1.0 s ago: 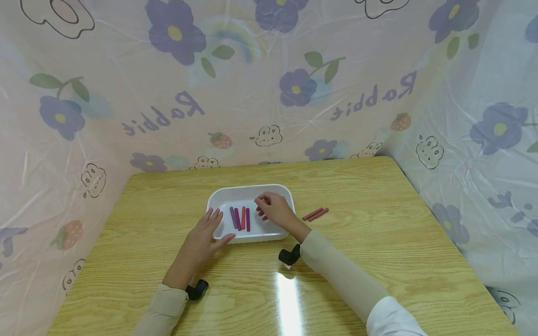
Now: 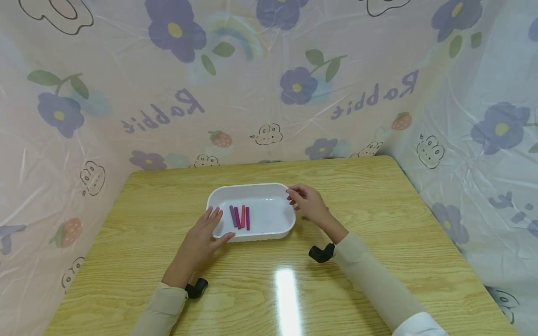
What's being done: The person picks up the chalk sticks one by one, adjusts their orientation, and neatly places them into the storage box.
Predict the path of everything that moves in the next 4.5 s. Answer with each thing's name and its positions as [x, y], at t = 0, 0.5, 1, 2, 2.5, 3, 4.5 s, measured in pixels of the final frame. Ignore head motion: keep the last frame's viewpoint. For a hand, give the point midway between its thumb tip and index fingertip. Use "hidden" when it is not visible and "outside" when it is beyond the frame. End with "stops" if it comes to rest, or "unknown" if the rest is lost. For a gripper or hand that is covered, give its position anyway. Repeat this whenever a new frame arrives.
right hand: [290, 192] [308, 196] [319, 206] [326, 221] [325, 225] [325, 224] [319, 212]

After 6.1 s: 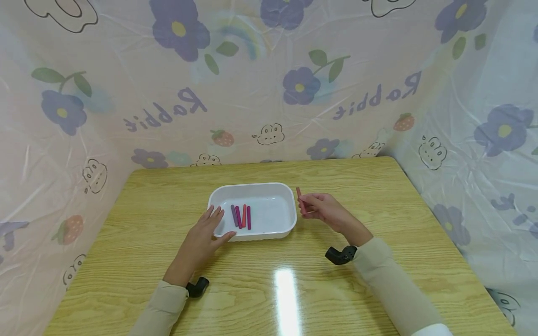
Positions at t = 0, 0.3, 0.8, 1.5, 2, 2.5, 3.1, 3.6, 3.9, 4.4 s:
reddish-brown chalk stick: [301, 200] [296, 200] [290, 200] [281, 201] [272, 203] [264, 205] [258, 209] [257, 212] stops
right hand: [303, 202] [298, 201] [291, 202] [282, 202] [273, 204] [265, 205] [259, 210] [258, 214] stops

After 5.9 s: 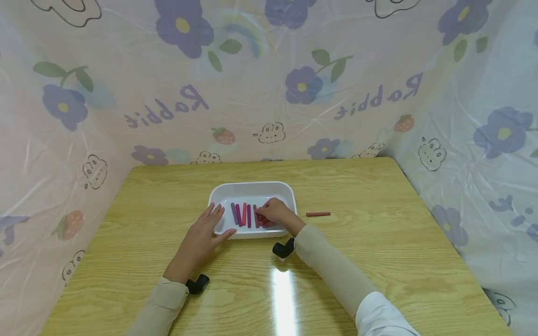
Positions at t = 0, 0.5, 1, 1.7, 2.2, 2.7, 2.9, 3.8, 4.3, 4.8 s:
right hand: [258, 215] [262, 213] [271, 206] [297, 198] [314, 205] [320, 213] [320, 215] [320, 220] stops

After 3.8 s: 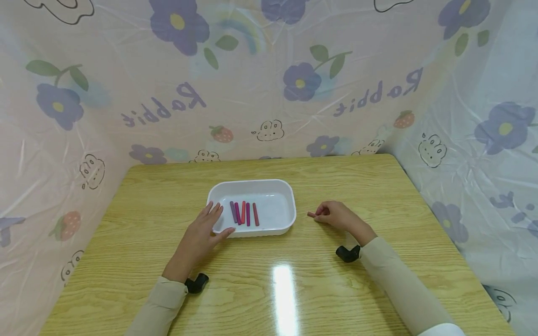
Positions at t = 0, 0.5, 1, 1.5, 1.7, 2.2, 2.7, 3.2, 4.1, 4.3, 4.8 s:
dark red chalk stick: [317, 217] [317, 217] [317, 216] [316, 214] [316, 211] [315, 207] [314, 201] [309, 198] [294, 196] [291, 197] [284, 197]
right hand: [319, 218] [320, 219] [320, 218] [317, 216] [316, 213] [316, 208] [316, 201] [310, 198] [295, 195] [292, 196] [285, 197]

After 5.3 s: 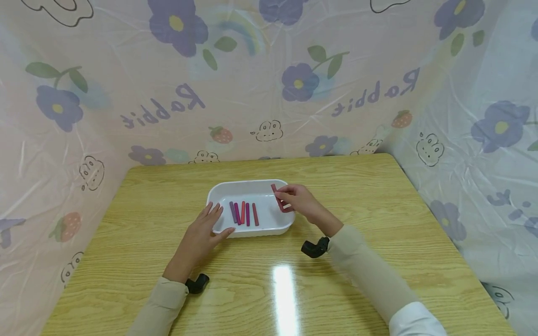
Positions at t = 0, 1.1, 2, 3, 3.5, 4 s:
dark red chalk stick: [277, 197] [261, 203] [260, 208] [260, 211] stops
right hand: [278, 195] [260, 204] [259, 208] stops

